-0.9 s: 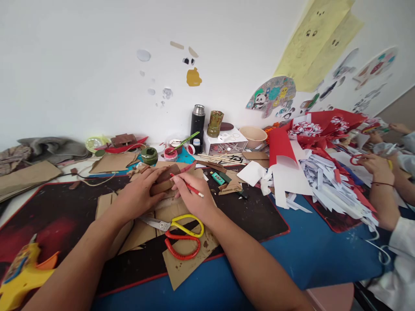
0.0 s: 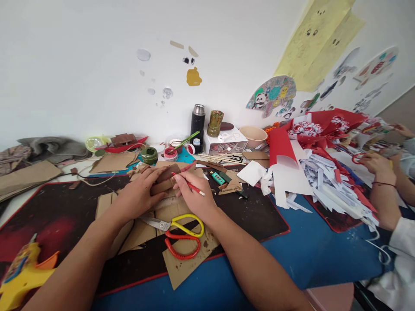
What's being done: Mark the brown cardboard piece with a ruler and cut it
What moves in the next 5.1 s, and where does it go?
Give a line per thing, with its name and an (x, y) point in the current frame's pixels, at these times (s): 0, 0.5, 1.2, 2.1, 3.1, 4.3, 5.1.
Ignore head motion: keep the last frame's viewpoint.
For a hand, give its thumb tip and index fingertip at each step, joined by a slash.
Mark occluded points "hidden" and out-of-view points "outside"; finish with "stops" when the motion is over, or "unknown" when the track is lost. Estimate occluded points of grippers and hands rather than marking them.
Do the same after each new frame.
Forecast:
red pencil: (193, 187) (197, 184) (196, 186) (192, 192) (211, 177) (206, 178) (207, 175)
dark brown cardboard piece: (163, 186) (165, 185) (164, 186) (160, 187) (167, 176) (179, 175) (174, 169)
long red-and-brown cardboard boat hull: (177, 170) (171, 172) (170, 172) (174, 172) (161, 166) (165, 170) (133, 172)
left hand: (167, 189)/(168, 167) (166, 189)/(167, 167) (166, 189)/(166, 167) (168, 189)/(169, 168) (162, 183)/(159, 160) (166, 186)/(179, 166) (150, 189)/(156, 158)
right hand: (176, 176)/(172, 184) (178, 172)/(176, 182) (176, 174)/(172, 183) (170, 182)/(168, 190) (198, 159)/(190, 165) (187, 169)/(189, 170) (186, 169)/(190, 170)

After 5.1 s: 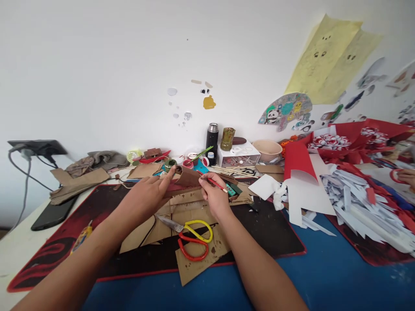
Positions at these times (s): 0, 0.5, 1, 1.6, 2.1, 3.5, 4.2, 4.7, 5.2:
red pencil: (217, 185) (219, 184) (219, 183) (217, 184) (217, 182) (219, 184) (216, 186) (211, 188) (202, 192)
dark brown cardboard piece: (189, 178) (192, 179) (191, 179) (189, 182) (192, 180) (193, 179) (190, 183) (185, 185) (181, 189)
long red-and-brown cardboard boat hull: (159, 178) (118, 177) (114, 181) (108, 187) stops
scissors with red and yellow handles: (187, 235) (187, 235) (187, 235) (188, 233) (198, 225) (198, 199) stops
yellow hot glue gun: (83, 238) (83, 238) (83, 238) (83, 238) (83, 238) (82, 245) (80, 223) (99, 215) (99, 215)
left hand: (170, 194)/(176, 168) (115, 180)/(112, 175) unknown
right hand: (198, 178)/(203, 179) (202, 177)/(206, 177) (201, 178)/(205, 178) (199, 179)/(204, 179) (201, 178)/(206, 177) (201, 178)/(206, 179) (198, 180)/(203, 181) (196, 182)/(199, 184) (191, 188)/(191, 189)

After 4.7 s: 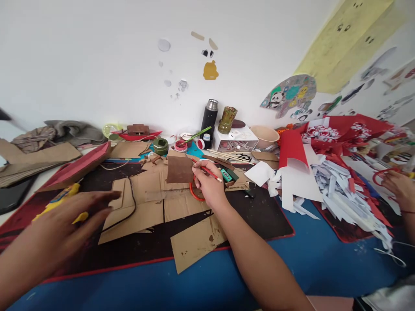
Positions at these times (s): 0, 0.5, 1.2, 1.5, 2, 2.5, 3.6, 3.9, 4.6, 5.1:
red pencil: (210, 174) (199, 177) (204, 173) (206, 173) (207, 174) (207, 176) (209, 173) (201, 178) (211, 174) (207, 173)
dark brown cardboard piece: (180, 169) (174, 173) (175, 177) (175, 180) (176, 180) (175, 187) (171, 165) (164, 176) (178, 166) (174, 179)
right hand: (193, 167)/(196, 168) (186, 173)/(186, 174) (188, 168)/(189, 167) (189, 165)/(189, 168) (186, 167)/(190, 168) (186, 170)/(190, 172) (187, 166)/(192, 174) (182, 173)/(187, 180) (193, 162)/(195, 173) (187, 166)/(194, 177)

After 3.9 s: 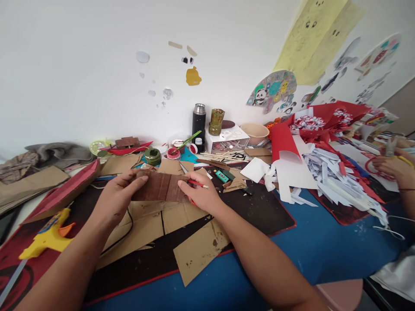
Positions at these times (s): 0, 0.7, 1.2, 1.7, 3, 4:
red pencil: (196, 183) (206, 178) (202, 178) stops
dark brown cardboard piece: (159, 187) (172, 175) (169, 189) (166, 177) (170, 180) (169, 173)
left hand: (150, 174)/(146, 177) (158, 177)/(158, 174) (166, 186)/(162, 187) (162, 178)/(161, 174) (169, 182)/(163, 181) (74, 187)/(67, 186)
right hand: (176, 181)/(183, 187) (186, 169)/(190, 179) (181, 173)/(189, 184) (179, 174)/(183, 179) stops

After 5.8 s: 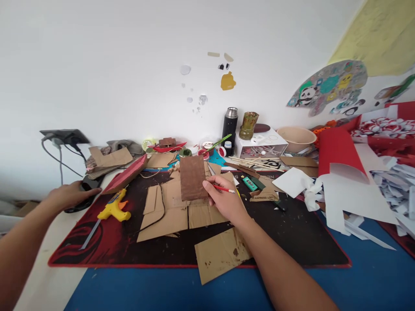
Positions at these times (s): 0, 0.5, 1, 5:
red pencil: (222, 188) (221, 191) (219, 192) (212, 197)
dark brown cardboard piece: (193, 178) (191, 179) (191, 181) (186, 185)
black smartphone: (83, 195) (73, 203) (77, 198) (80, 200)
left hand: (103, 185)/(81, 187) (92, 193)/(71, 196) (97, 190)/(75, 194) unknown
right hand: (202, 182)/(204, 187) (200, 184)/(203, 188) (201, 184)/(203, 190) (196, 190)/(200, 197)

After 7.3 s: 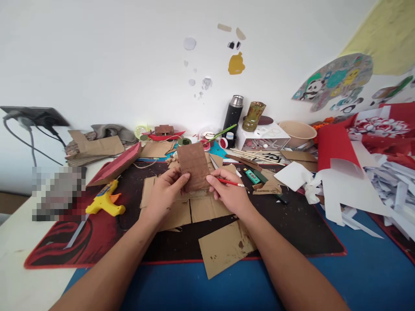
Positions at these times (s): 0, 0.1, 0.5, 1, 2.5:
dark brown cardboard piece: (194, 167) (193, 167) (192, 164) (197, 170) (181, 154)
left hand: (193, 174)/(191, 173) (194, 175)/(192, 172) (191, 172)/(189, 171) (197, 178)/(193, 176) (176, 166)/(173, 166)
right hand: (205, 175)/(209, 181) (205, 176)/(209, 181) (206, 173)/(210, 181) (205, 174)/(210, 181) (214, 166)/(212, 171)

